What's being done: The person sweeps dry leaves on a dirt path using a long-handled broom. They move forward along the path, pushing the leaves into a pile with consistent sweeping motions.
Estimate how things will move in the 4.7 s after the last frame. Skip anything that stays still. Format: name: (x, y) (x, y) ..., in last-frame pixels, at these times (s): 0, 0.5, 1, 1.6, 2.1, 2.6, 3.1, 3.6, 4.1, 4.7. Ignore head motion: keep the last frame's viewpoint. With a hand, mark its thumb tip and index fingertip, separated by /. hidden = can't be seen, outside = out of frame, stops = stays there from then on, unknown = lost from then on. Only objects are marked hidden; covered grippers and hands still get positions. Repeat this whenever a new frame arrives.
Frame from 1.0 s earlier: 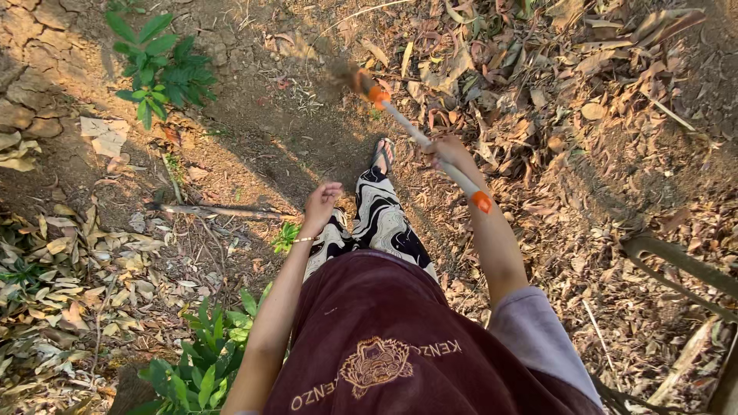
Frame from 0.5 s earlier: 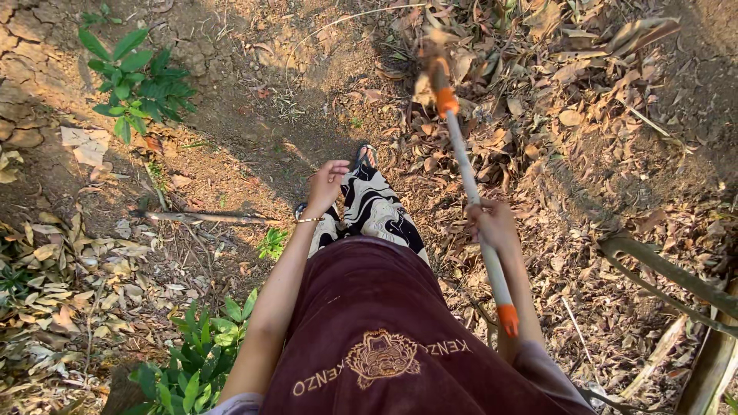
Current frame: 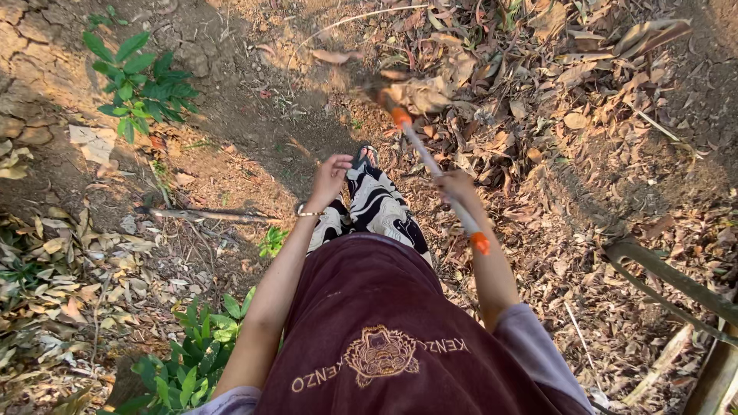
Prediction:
broom with grey and orange handle: (424, 156) (509, 210) (457, 197) (401, 106) (429, 185) (370, 180) (430, 231) (389, 299) (474, 341) (485, 310)
pile of dry brown leaves: (450, 83) (478, 86) (456, 64) (441, 58) (451, 66) (452, 88) (468, 92) (462, 102) stops
left hand: (343, 171)/(350, 161) (356, 165)/(367, 155) (341, 144)/(351, 137) (278, 115)/(288, 104) (305, 111)/(318, 102) (304, 111)/(318, 105) (315, 121)/(330, 119) (378, 167)/(388, 172) (435, 249)/(444, 253) (445, 258)/(458, 261)
right hand: (433, 183)/(434, 185) (526, 242)/(519, 242) (460, 232)/(457, 226) (411, 133)/(411, 139) (419, 213)/(423, 213) (369, 204)/(370, 200) (413, 250)/(416, 247) (376, 310)/(373, 309) (457, 342)/(451, 342) (472, 317)/(468, 315)

